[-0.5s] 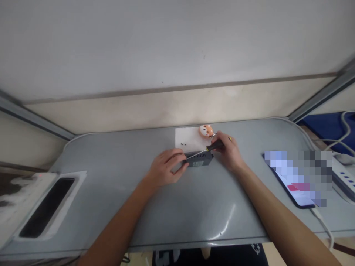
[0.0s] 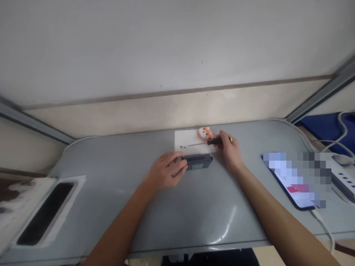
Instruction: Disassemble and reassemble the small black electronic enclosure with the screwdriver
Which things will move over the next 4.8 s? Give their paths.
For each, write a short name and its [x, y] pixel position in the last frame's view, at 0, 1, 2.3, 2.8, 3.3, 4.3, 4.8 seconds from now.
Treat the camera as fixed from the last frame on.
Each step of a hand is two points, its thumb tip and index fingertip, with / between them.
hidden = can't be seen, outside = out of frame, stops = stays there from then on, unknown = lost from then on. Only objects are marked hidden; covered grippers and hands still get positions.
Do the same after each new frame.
black and yellow screwdriver: [212, 142] [211, 142] [217, 148] [215, 142] [202, 145] [220, 136] [235, 131]
small black electronic enclosure: [196, 162] [188, 164] [192, 163] [190, 163] [198, 169] [195, 168] [197, 166]
left hand: [183, 166]/[185, 167] [177, 165]/[184, 160] [191, 165]/[197, 162] [191, 165]/[197, 165] [199, 172]/[204, 172] [187, 171]/[194, 165] [189, 162]/[189, 158]
right hand: [220, 130]/[214, 140] [219, 130]/[213, 140] [222, 132]/[220, 141] [223, 130]/[218, 138] [210, 136]/[204, 143] [237, 123]/[223, 134] [252, 120]/[238, 129]

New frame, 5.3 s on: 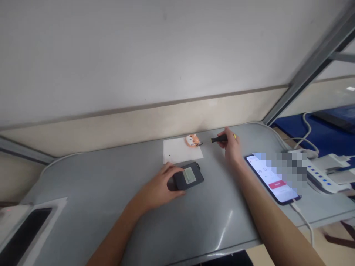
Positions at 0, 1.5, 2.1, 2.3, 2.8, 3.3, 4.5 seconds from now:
black and yellow screwdriver: [216, 140] [200, 156] [200, 153] [192, 151] [189, 153] [210, 151] [206, 152]
small black electronic enclosure: [188, 177] [187, 171] [186, 170] [183, 172] stops
left hand: [181, 192]/[184, 173] [168, 168]/[177, 168] [177, 177]/[177, 173] [173, 177]/[174, 173] [170, 175]/[176, 167] [178, 174]/[182, 166] [182, 173]/[186, 165]
right hand: [226, 128]/[219, 137] [204, 141]/[203, 150] [205, 139]/[203, 148] [199, 141]/[196, 149] [194, 144]/[192, 151] [214, 134]/[214, 143] [211, 137]/[208, 145]

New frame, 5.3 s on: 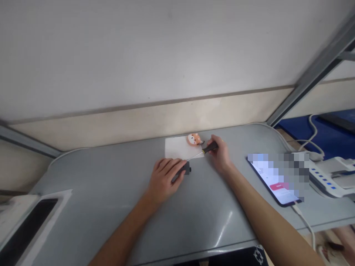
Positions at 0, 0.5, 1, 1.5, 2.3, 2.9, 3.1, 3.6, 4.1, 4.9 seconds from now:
black and yellow screwdriver: [206, 149] [208, 148] [214, 146] [227, 145] [221, 184] [217, 182] [208, 184] [204, 187] [211, 170] [216, 162]
left hand: [182, 169]/[187, 162] [182, 170]/[187, 164] [180, 177]/[186, 168] [178, 174]/[179, 167] [180, 166]/[182, 164] [178, 166]/[182, 165] [175, 165]/[180, 165] [175, 170]/[181, 168] [185, 176]/[187, 176] [171, 159]/[173, 154]
right hand: [212, 135]/[209, 143] [215, 134]/[213, 142] [221, 132]/[219, 139] [240, 128]/[240, 137] [226, 171]/[222, 186] [223, 168]/[220, 183] [211, 172]/[209, 186] [208, 175]/[205, 188] [223, 155]/[216, 168] [227, 151]/[220, 158]

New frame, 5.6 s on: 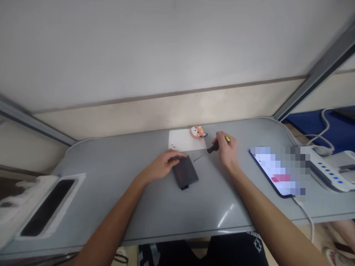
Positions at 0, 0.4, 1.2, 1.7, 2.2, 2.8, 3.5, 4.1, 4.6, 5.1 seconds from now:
black and yellow screwdriver: [212, 149] [207, 149] [208, 156] [220, 145] [218, 143] [204, 147] [212, 141] [229, 146] [212, 168] [213, 162]
left hand: [178, 160]/[186, 158] [177, 157]/[184, 154] [182, 162]/[187, 154] [180, 158]/[183, 155] [169, 151]/[172, 149] [182, 156]/[182, 156] [176, 142]/[176, 145] [168, 156]/[170, 146] [182, 180]/[187, 164] [180, 180]/[187, 163]
right hand: [217, 131]/[213, 143] [214, 134]/[210, 146] [207, 141]/[209, 154] [229, 129]/[224, 140] [226, 128]/[221, 139] [211, 132]/[207, 144] [222, 128]/[214, 138] [239, 131]/[233, 144] [204, 151]/[213, 166] [211, 145]/[217, 159]

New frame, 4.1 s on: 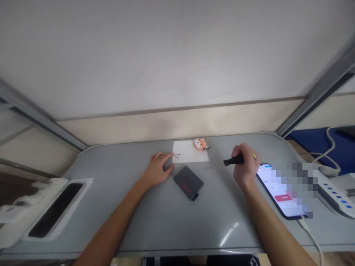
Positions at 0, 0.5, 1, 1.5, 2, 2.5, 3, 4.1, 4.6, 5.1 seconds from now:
black and yellow screwdriver: [232, 161] [214, 181] [216, 175] [207, 177] [216, 171] [213, 167] [203, 163] [202, 155] [204, 152] [206, 153]
small black electronic enclosure: [189, 183] [188, 182] [189, 181] [188, 182] [189, 179] [192, 178] [192, 178] [195, 180] stops
dark enclosure cover: [189, 182] [190, 182] [191, 181] [198, 179] [209, 175] [212, 174] stops
left hand: [172, 165]/[175, 156] [185, 192]/[190, 175] [183, 191]/[190, 174] [191, 196]/[195, 172] [189, 191]/[194, 170] [189, 185]/[193, 169] [189, 186]/[191, 169] [196, 186]/[197, 179] stops
right hand: [241, 147]/[235, 159] [207, 164]/[216, 179] [214, 158]/[220, 173] [210, 162]/[209, 176] [219, 155]/[218, 169] [214, 156]/[213, 169] [206, 157]/[200, 150] [206, 141]/[207, 147] [206, 142]/[206, 147] [211, 138]/[209, 146]

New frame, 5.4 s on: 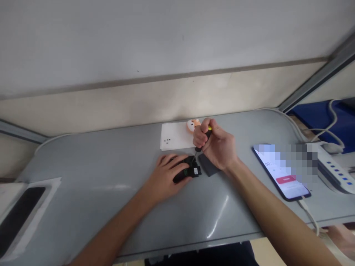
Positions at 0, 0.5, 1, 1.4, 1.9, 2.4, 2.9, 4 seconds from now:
left hand: [190, 176]/[190, 169] [190, 176]/[190, 169] [189, 176]/[189, 169] [189, 176]/[189, 169] [189, 176]/[191, 168] [190, 177]/[190, 169] [189, 176]/[192, 169] [187, 175]/[188, 161]
right hand: [212, 118]/[207, 132] [213, 116]/[207, 130] [211, 118]/[202, 132] [208, 122]/[205, 130] [209, 123]/[205, 131] [209, 123]/[205, 134] [209, 125]/[206, 130] [210, 127]/[205, 141]

